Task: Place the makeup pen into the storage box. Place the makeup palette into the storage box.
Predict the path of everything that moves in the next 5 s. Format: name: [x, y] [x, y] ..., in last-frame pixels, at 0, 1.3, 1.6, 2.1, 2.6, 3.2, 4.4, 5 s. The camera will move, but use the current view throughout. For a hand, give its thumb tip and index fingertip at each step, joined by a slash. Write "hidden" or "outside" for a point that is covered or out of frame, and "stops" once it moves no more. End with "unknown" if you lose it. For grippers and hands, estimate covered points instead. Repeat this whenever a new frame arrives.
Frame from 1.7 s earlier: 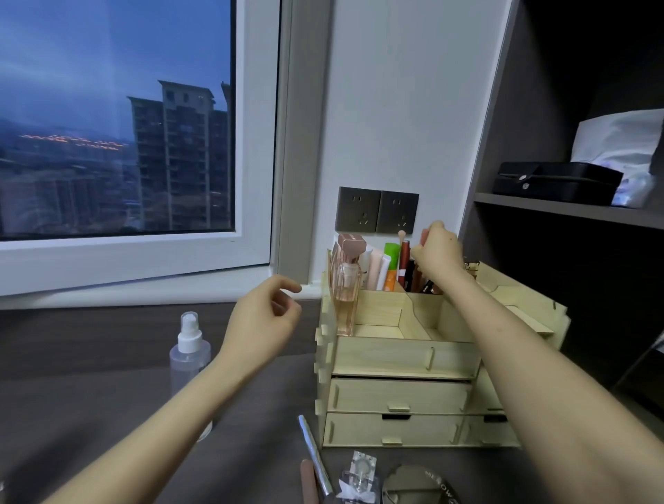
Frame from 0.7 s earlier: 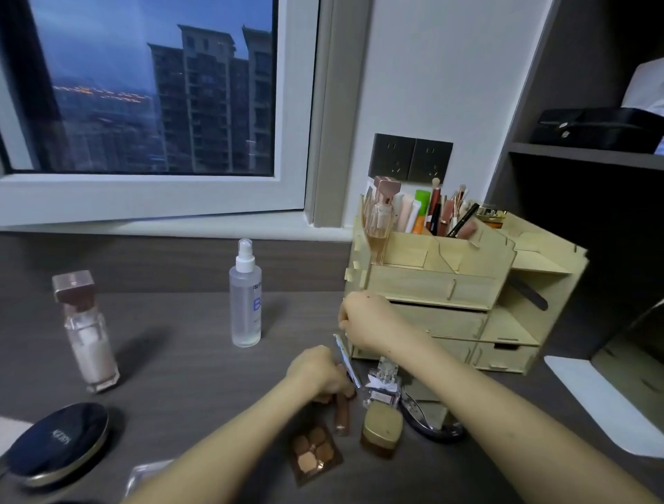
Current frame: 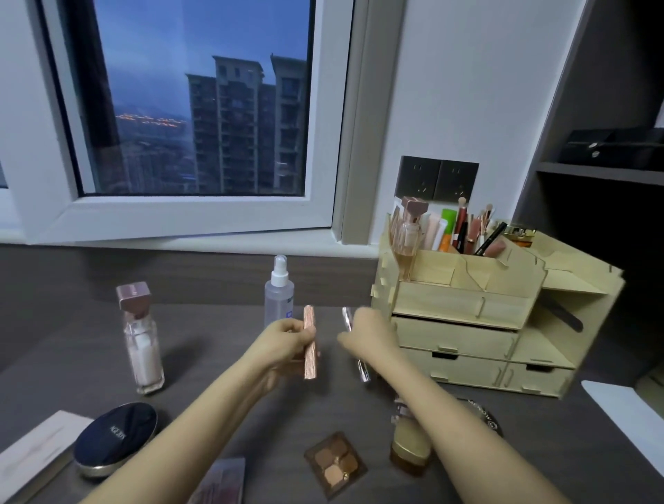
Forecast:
pink makeup pen: [309, 342] hidden [487, 223] [474, 237] [476, 240] stops
silver makeup pen: [355, 344] hidden [496, 230] hidden hidden hidden hidden hidden
clear pink eyeshadow palette: [221, 484] [221, 484] [221, 484] [221, 484] [221, 484] [221, 484] [348, 446] [426, 420]
left hand: [316, 327]/[314, 335] [453, 226]/[456, 219] [441, 229]/[443, 224] [425, 270]/[438, 272] [423, 273]/[437, 275] [327, 335]/[337, 338] [352, 457]/[362, 358] [213, 389]/[203, 399]
right hand: [347, 331]/[351, 327] [440, 201]/[435, 196] [491, 193]/[506, 187] [472, 213]/[477, 208] [466, 238]/[464, 216] [396, 366]/[385, 351] [350, 411]/[339, 405] [426, 391]/[417, 397]

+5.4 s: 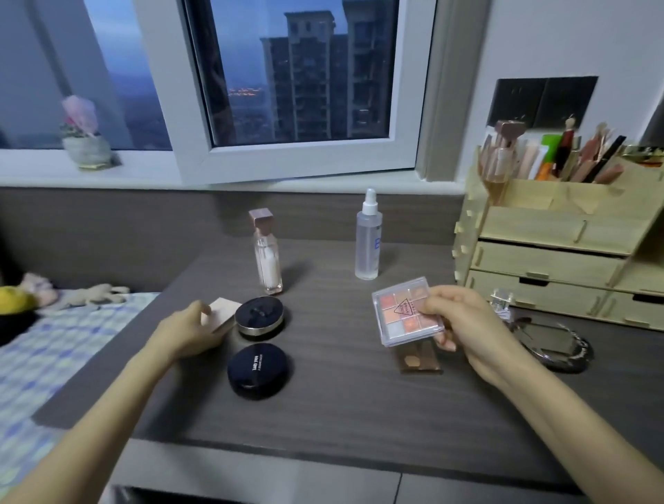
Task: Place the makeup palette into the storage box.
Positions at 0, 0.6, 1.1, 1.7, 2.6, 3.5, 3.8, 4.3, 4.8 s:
clear pink eyeshadow palette: [408, 312] [522, 266] outside outside outside stops
pale pink rectangular palette: [216, 317] [411, 230] outside outside hidden outside stops
small brown four-pan palette: [418, 358] [418, 358] [418, 358] [418, 358] [418, 358] [418, 358] [420, 353] [540, 246] outside
left hand: [230, 322]/[207, 316] [405, 242]/[403, 226] outside outside outside [470, 285]/[459, 287] [421, 377]/[410, 346] [552, 265]/[548, 212] [577, 216]/[582, 207]
right hand: [416, 307]/[407, 309] [533, 269]/[525, 263] outside outside outside [460, 320]/[459, 299] [433, 343]/[427, 317] [552, 246]/[567, 209] outside

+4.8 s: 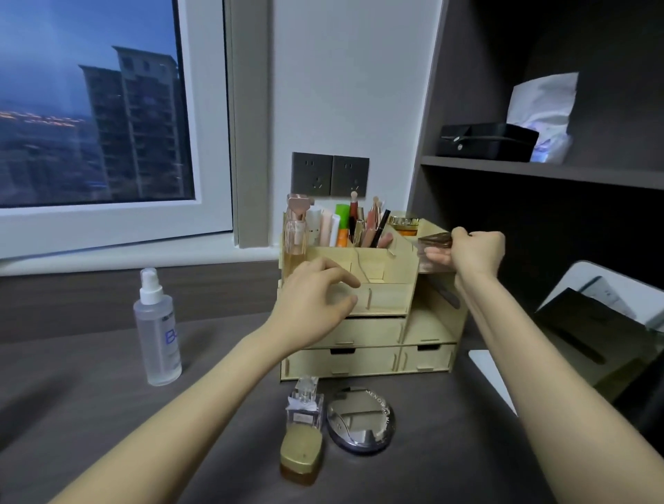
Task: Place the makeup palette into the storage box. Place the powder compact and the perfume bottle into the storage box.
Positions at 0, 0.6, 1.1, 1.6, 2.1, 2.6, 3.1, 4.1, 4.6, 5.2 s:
small brown four-pan palette: [437, 240] [419, 241] [427, 241] stops
round mirrored silver compact: [359, 419] [359, 419] [359, 419] [354, 418] [426, 334] [423, 330] [423, 330] [425, 324] stops
small clear perfume bottle with bow: [304, 404] [304, 404] [304, 404] [308, 399] [307, 398] [304, 399] [305, 400] [390, 275] [445, 197] [426, 220]
left hand: [355, 293]/[359, 282] [339, 278]/[343, 273] [329, 283]/[334, 278] [326, 397]/[330, 377] [314, 405]/[320, 368] [313, 408]/[317, 376] [313, 407]/[317, 376] [372, 268]/[368, 240] [328, 255]/[335, 248] [330, 262]/[336, 260]
right hand: [458, 230]/[458, 234] [437, 217]/[447, 242] [419, 249]/[422, 276] [336, 445]/[345, 385] [411, 348]/[426, 316] [407, 339]/[418, 312] [420, 339]/[412, 314] [385, 281]/[401, 277] [439, 196]/[449, 197] [414, 232]/[438, 223]

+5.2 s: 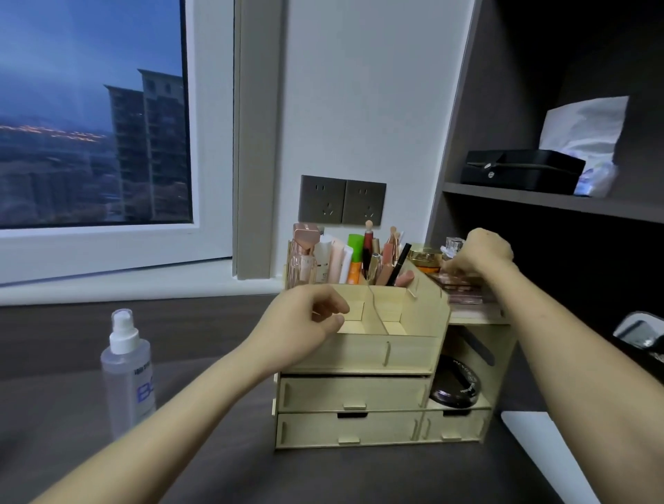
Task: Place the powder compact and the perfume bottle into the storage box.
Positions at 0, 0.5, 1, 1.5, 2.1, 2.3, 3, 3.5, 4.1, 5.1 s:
amber jar with gold lid: outside outside outside [327, 460] [465, 243] [462, 254] [456, 262] [458, 272] stops
left hand: [342, 310]/[349, 307] [345, 313]/[351, 312] [314, 342]/[322, 340] [313, 348]/[325, 346] [374, 318]/[383, 320] [363, 320]/[373, 321] [362, 326]/[371, 328] [362, 327]/[370, 328] [259, 365]/[273, 363] outside
right hand: [437, 269]/[465, 260] [458, 267]/[466, 259] outside/[292, 458] outside/[294, 437] [451, 251]/[468, 225] [449, 264]/[454, 238] [455, 275]/[439, 253] [465, 269]/[446, 267] [286, 344]/[266, 343] outside

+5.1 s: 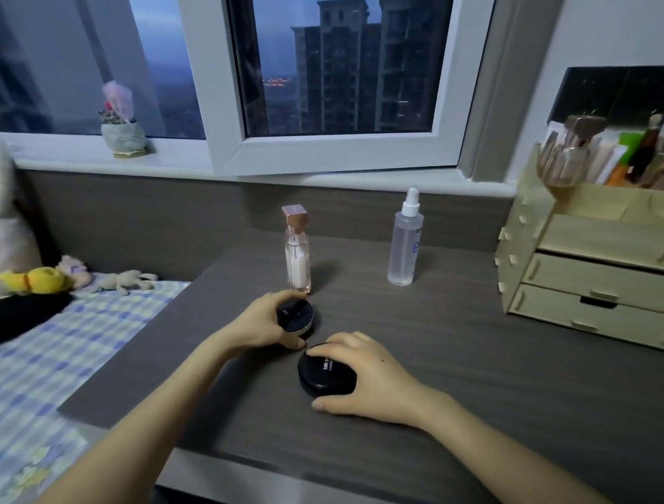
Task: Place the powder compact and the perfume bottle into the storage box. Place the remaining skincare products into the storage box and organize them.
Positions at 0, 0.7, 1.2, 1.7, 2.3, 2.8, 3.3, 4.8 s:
navy compact with gold rim: [294, 317] [639, 313] outside outside outside stops
glossy black round compact: [327, 371] outside outside outside outside outside outside outside
pink-capped bottle of white lotion: [297, 249] [297, 249] [297, 249] [297, 249] [297, 249] [297, 249] [297, 249] [605, 148]
frosted spray bottle with white nozzle: [406, 238] [406, 238] [406, 238] [406, 238] [406, 238] [406, 238] [406, 238] outside
left hand: [302, 346]/[305, 296] [659, 359]/[660, 283] outside outside [618, 279]/[628, 278] [594, 274]/[602, 276] [374, 273]/[378, 266] [642, 153]/[604, 157]
right hand: [311, 402]/[304, 347] outside outside outside outside outside [450, 261]/[456, 239] outside

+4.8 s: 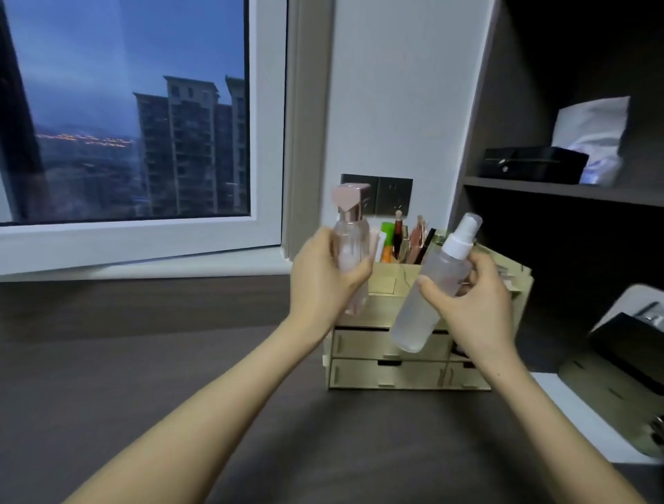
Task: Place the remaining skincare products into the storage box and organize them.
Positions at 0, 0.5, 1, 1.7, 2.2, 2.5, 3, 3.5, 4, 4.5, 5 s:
pink-capped bottle of white lotion: [351, 247] [387, 243] [382, 256] [373, 251] [370, 251] [368, 258] stops
frosted spray bottle with white nozzle: [436, 285] [458, 259] [442, 243] [400, 250] [392, 253] stops
left hand: [372, 252]/[348, 257] [394, 253]/[374, 242] [394, 277]/[367, 259] [358, 281]/[359, 271] [357, 278]/[360, 269] [352, 266]/[354, 271] [336, 283]/[338, 281] [359, 184]/[362, 188] [382, 197]/[385, 197] [400, 219]/[403, 214] [404, 219]/[410, 222]
right hand: [416, 279]/[450, 250] [440, 254]/[471, 229] [427, 236]/[456, 217] [385, 246]/[405, 229] [381, 260]/[405, 227] [410, 272]/[416, 247] [442, 290]/[436, 286] [429, 222]/[426, 219] [422, 247]/[416, 230] [424, 242]/[414, 245] [416, 223]/[403, 217]

